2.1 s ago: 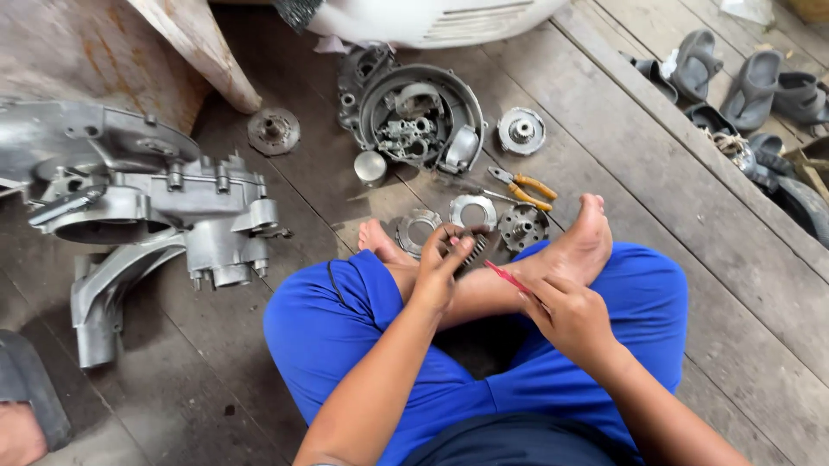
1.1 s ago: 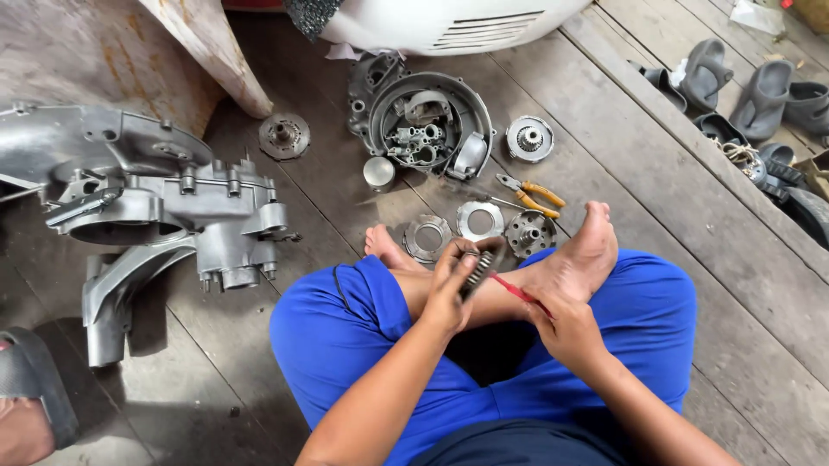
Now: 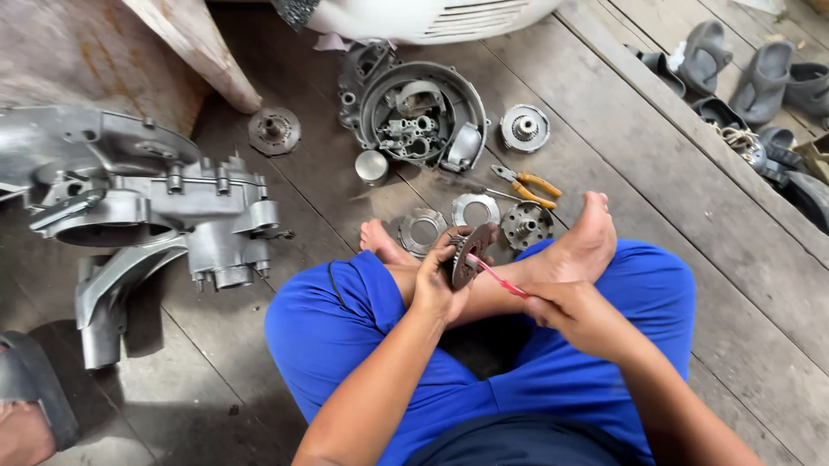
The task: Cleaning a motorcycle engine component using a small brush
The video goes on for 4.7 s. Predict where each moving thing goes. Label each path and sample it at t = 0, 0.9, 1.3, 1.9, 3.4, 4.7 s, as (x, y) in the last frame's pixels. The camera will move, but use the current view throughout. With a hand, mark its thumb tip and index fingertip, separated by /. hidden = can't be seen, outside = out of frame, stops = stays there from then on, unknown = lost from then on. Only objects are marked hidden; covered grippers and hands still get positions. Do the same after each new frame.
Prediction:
dark metal clutch gear with disc plate: (471, 256) (469, 252) (489, 256) (479, 256) stops
red toothbrush: (510, 287) (529, 275) (526, 283) (516, 282) (516, 332) (567, 282)
left hand: (451, 245)/(470, 229) (463, 243)/(472, 224) (497, 256)/(494, 234) (467, 233)/(489, 241) (460, 240)/(486, 237) (453, 249)/(477, 242)
right hand: (525, 297)/(523, 312) (541, 281)/(522, 267) (536, 299)/(526, 288) (524, 302)/(519, 289) (501, 347)/(497, 330) (588, 287)/(568, 277)

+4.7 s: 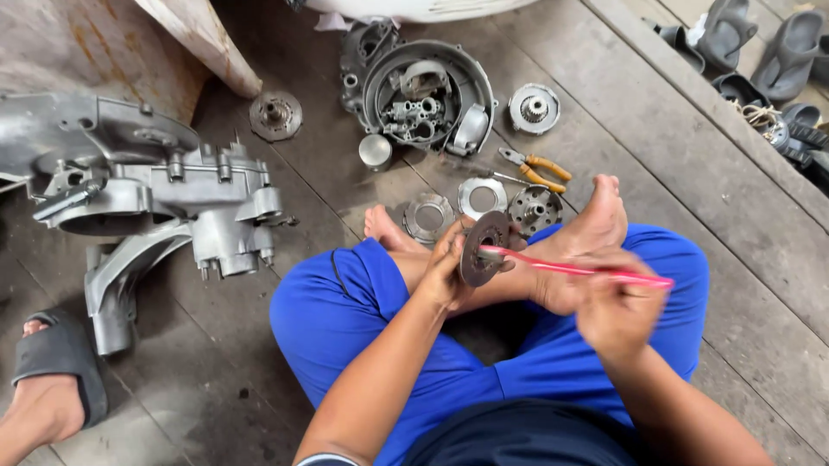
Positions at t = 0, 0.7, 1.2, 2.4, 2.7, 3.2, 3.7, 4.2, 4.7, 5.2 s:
dark metal clutch gear with disc plate: (486, 250) (474, 244) (468, 249) (479, 256) (484, 258) (503, 256) (506, 258) (491, 256) (481, 248) (491, 253)
red toothbrush: (576, 269) (560, 279) (536, 289) (523, 290) (518, 308) (535, 300) (551, 302) (550, 300) (590, 310) (538, 306)
left hand: (459, 237)/(484, 229) (465, 233)/(486, 228) (470, 233)/(479, 225) (475, 235)/(480, 224) (486, 241)/(489, 228) (487, 238)/(495, 228) (497, 239)/(496, 229) (486, 230)/(487, 245) (470, 221)/(472, 243) (481, 225)/(490, 237)
right hand: (599, 275)/(578, 265) (541, 301)/(537, 288) (518, 307)/(518, 290) (498, 293)/(485, 266) (523, 281)/(497, 281) (552, 266)/(526, 257) (587, 270)/(532, 272) (508, 308)/(505, 292) (575, 326)/(565, 301) (521, 316)/(518, 299)

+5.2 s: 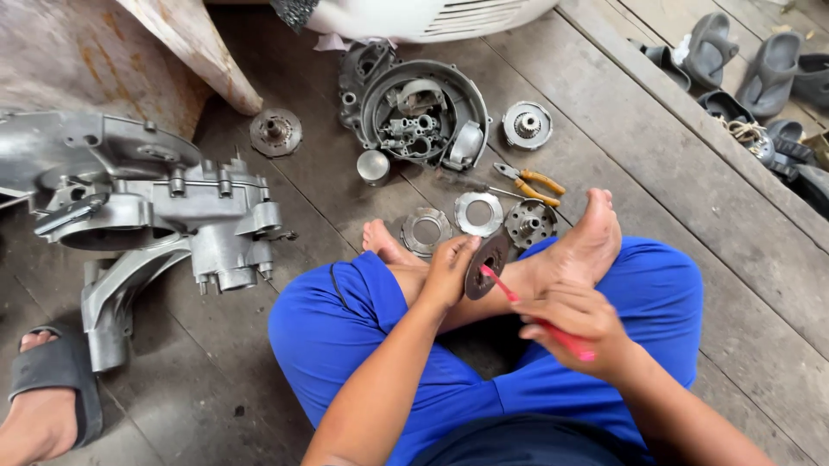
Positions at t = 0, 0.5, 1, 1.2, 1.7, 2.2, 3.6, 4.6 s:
dark metal clutch gear with disc plate: (487, 264) (486, 261) (487, 243) (505, 245) (502, 242) (491, 269) (496, 273) (499, 276)
red toothbrush: (534, 316) (543, 303) (569, 250) (555, 247) (561, 236) (531, 288) (549, 287) (570, 284)
left hand: (477, 237)/(486, 249) (470, 237)/(481, 247) (481, 246)/(480, 225) (499, 257)/(483, 218) (501, 260)/(487, 230) (500, 292)/(493, 256) (516, 304)/(497, 259) (505, 298)/(501, 271)
right hand: (517, 326)/(514, 309) (527, 308)/(523, 298) (580, 242)/(557, 255) (577, 229)/(547, 241) (588, 216)/(584, 192) (518, 292)/(509, 284) (523, 295)/(509, 279) (552, 296)/(544, 284)

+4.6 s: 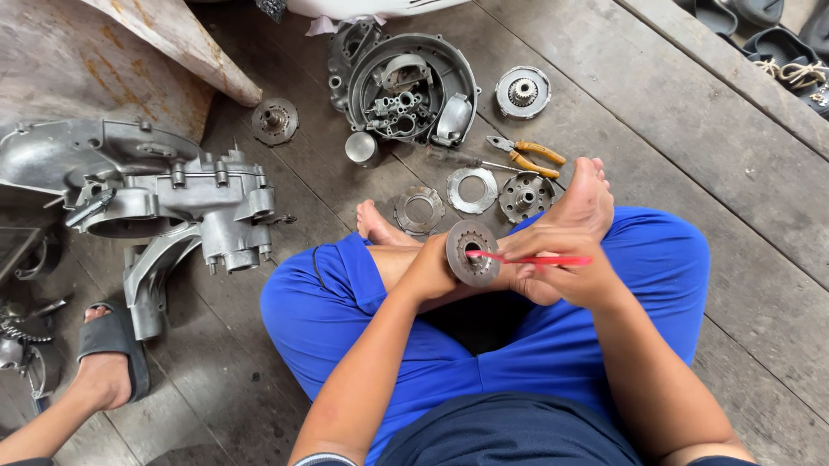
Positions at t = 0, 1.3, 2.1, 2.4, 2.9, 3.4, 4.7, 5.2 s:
red toothbrush: (528, 260) (534, 247) (523, 250) (519, 248) (525, 252) (519, 264) (515, 265) (509, 259)
left hand: (477, 274)/(474, 247) (480, 287)/(475, 238) (483, 285)/(472, 235) (489, 284)/(471, 233) (491, 277)/(466, 233) (490, 271)/(474, 239) (481, 261)/(462, 239) (472, 253)/(462, 237)
right hand: (508, 272)/(503, 260) (509, 257)/(499, 243) (522, 257)/(495, 248) (515, 254)/(493, 248) (517, 258)/(495, 250) (510, 276)/(488, 260) (498, 274)/(489, 256) (501, 264)/(486, 250)

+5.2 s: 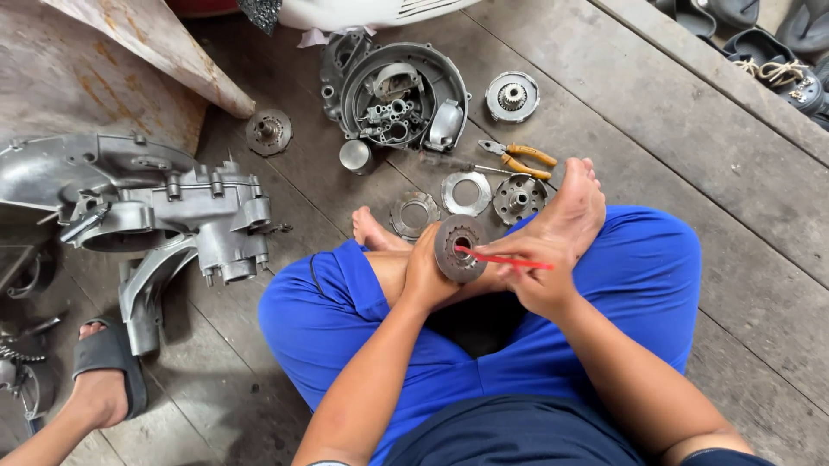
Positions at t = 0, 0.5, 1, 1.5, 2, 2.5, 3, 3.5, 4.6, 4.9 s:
red toothbrush: (504, 260) (505, 262) (500, 261) (496, 269) (495, 271) (494, 278) (504, 272) (497, 274) (520, 257) (511, 253)
left hand: (467, 255)/(458, 241) (464, 254)/(457, 242) (478, 263)/(457, 243) (475, 263)/(459, 238) (487, 266)/(461, 239) (485, 270)/(465, 236) (486, 271)/(468, 238) (476, 271)/(467, 239) (479, 269)/(466, 232) (474, 260)/(462, 219)
right hand: (497, 265)/(482, 252) (502, 269)/(486, 255) (500, 274)/(482, 257) (486, 289)/(478, 261) (476, 287)/(477, 260) (481, 302)/(475, 269) (486, 287)/(478, 262) (478, 284)/(475, 263) (519, 276)/(502, 262) (512, 254)/(500, 252)

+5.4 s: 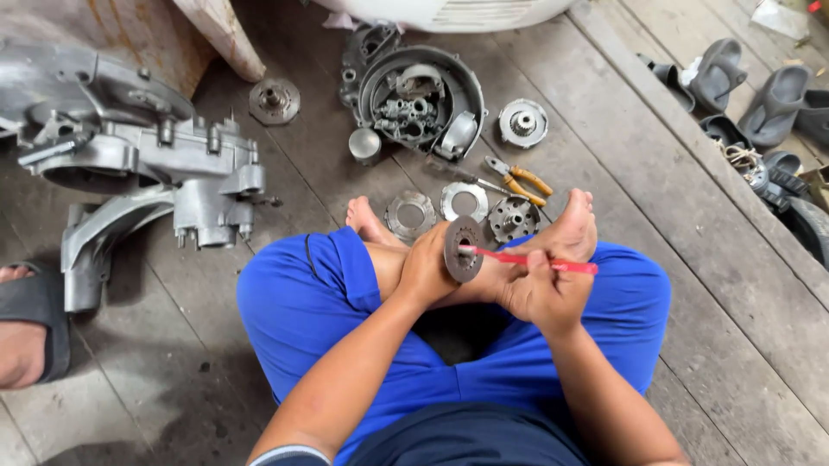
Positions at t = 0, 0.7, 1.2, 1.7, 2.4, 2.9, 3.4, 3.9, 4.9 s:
red toothbrush: (526, 259) (516, 253) (516, 251) (523, 240) (521, 243) (527, 244) (532, 238) (534, 236) (527, 231)
left hand: (459, 266)/(460, 225) (454, 256)/(450, 219) (462, 257)/(452, 220) (459, 261)/(451, 220) (478, 281)/(461, 230) (476, 272)/(469, 230) (476, 276)/(472, 234) (475, 276)/(471, 233) (477, 275)/(470, 245)
right hand: (513, 245)/(530, 213) (543, 242)/(521, 223) (564, 234)/(570, 200) (591, 226)/(566, 199) (523, 242)/(523, 239) (528, 247)/(525, 246) (533, 244)/(528, 240) (528, 242)/(525, 237) (523, 232)/(522, 225)

